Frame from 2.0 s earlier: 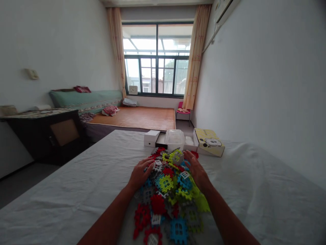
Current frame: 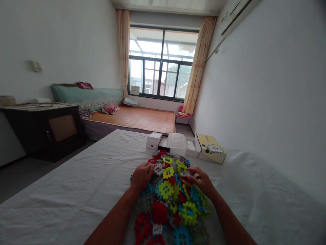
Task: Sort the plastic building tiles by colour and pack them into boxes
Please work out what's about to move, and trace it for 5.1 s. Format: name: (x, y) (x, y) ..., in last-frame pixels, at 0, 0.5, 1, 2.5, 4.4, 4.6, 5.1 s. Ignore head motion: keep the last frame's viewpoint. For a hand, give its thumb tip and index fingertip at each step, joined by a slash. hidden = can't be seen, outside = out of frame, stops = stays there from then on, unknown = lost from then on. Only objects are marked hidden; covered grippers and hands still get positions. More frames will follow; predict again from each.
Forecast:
grey lattice tile: (185, 174) (210, 171) (208, 168) (211, 170) stops
right hand: (189, 176)/(187, 171) (214, 169)/(215, 167) (211, 175)/(208, 167) unknown

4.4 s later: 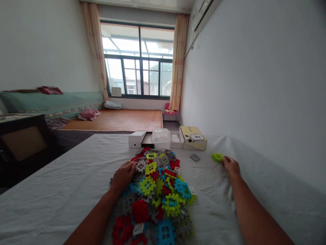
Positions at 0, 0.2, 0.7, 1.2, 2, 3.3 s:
grey square tile: hidden hidden (177, 170) (178, 163) (195, 159) (195, 159)
red tile with white window: hidden hidden (170, 174) (170, 174) (171, 175) (202, 158)
left hand: (136, 164)/(138, 166) (136, 164)/(138, 165) (136, 164)/(138, 166) (126, 161)/(130, 160) (129, 163)/(133, 165) (130, 163)/(133, 164)
right hand: (223, 155)/(222, 155) (223, 159)/(223, 157) (178, 169)/(174, 166) (183, 160)/(181, 160) (179, 173)/(177, 168) (208, 155)/(207, 155)

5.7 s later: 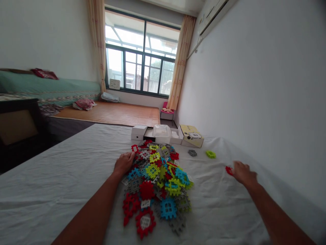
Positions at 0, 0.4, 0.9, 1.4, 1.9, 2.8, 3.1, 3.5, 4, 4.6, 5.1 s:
red square tile: hidden (174, 155) (189, 162) (189, 163) (189, 163) (225, 160) (228, 167) (232, 169) stops
red frame tile: hidden hidden (195, 160) (200, 163) (232, 171) hidden hidden hidden hidden hidden hidden
red open frame tile: hidden hidden hidden hidden hidden hidden hidden hidden (173, 164) (180, 160) (179, 172)
lime green open frame tile: hidden hidden hidden hidden hidden hidden hidden hidden (171, 166) (171, 166) (185, 153)

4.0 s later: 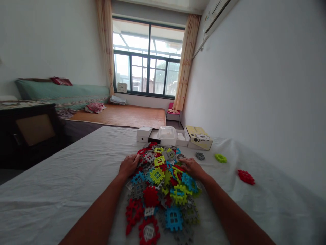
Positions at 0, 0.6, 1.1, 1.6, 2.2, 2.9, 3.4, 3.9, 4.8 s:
red open frame tile: (179, 167) (186, 163) (186, 176) (186, 176) (186, 176) (186, 176) (186, 176) (188, 175) (213, 165)
lime green open frame tile: (178, 170) (178, 170) (192, 156) (206, 156) (222, 156) stops
grey open frame tile: (183, 157) (183, 157) (183, 157) (183, 157) (183, 157) (185, 156) (193, 154) stops
right hand: (183, 166)/(178, 161) (184, 166)/(185, 163) (197, 156)/(198, 155) unknown

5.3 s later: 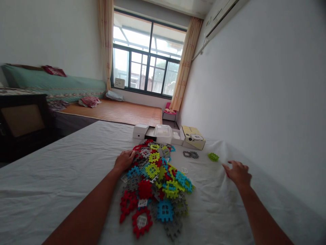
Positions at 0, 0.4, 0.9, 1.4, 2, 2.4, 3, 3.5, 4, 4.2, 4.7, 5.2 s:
red open frame tile: (219, 168) (234, 173) stops
solid lime green tile: hidden hidden hidden hidden (202, 154) (214, 156) (206, 159) (210, 156) (212, 156) (212, 156) hidden hidden
lime green window tile: hidden hidden hidden hidden (172, 172) (172, 172) (172, 172) (172, 172) (172, 172) (173, 172) (207, 155) (211, 156)
right hand: (223, 163)/(225, 163) (184, 183)/(179, 172) (184, 173)/(182, 172) (177, 167)/(175, 163) (205, 153)/(207, 155) (219, 156)/(220, 157) (208, 161)/(205, 159) (208, 162)/(206, 158) (177, 172)/(174, 164) (175, 172)/(173, 169) (211, 153)/(212, 156) (210, 160)/(208, 158)

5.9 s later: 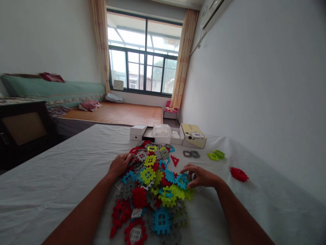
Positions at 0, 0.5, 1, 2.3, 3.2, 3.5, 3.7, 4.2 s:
lime green square tile: hidden hidden (188, 194) (193, 157) (212, 156) stops
blue window tile: (183, 180) (192, 166) (182, 185) stops
right hand: (190, 191)/(181, 175) (189, 169)/(185, 163) (191, 193)/(190, 183) (199, 159)/(198, 154) (218, 158)/(218, 157) (210, 162)/(208, 157) (207, 160)/(205, 155) (176, 168)/(174, 167)

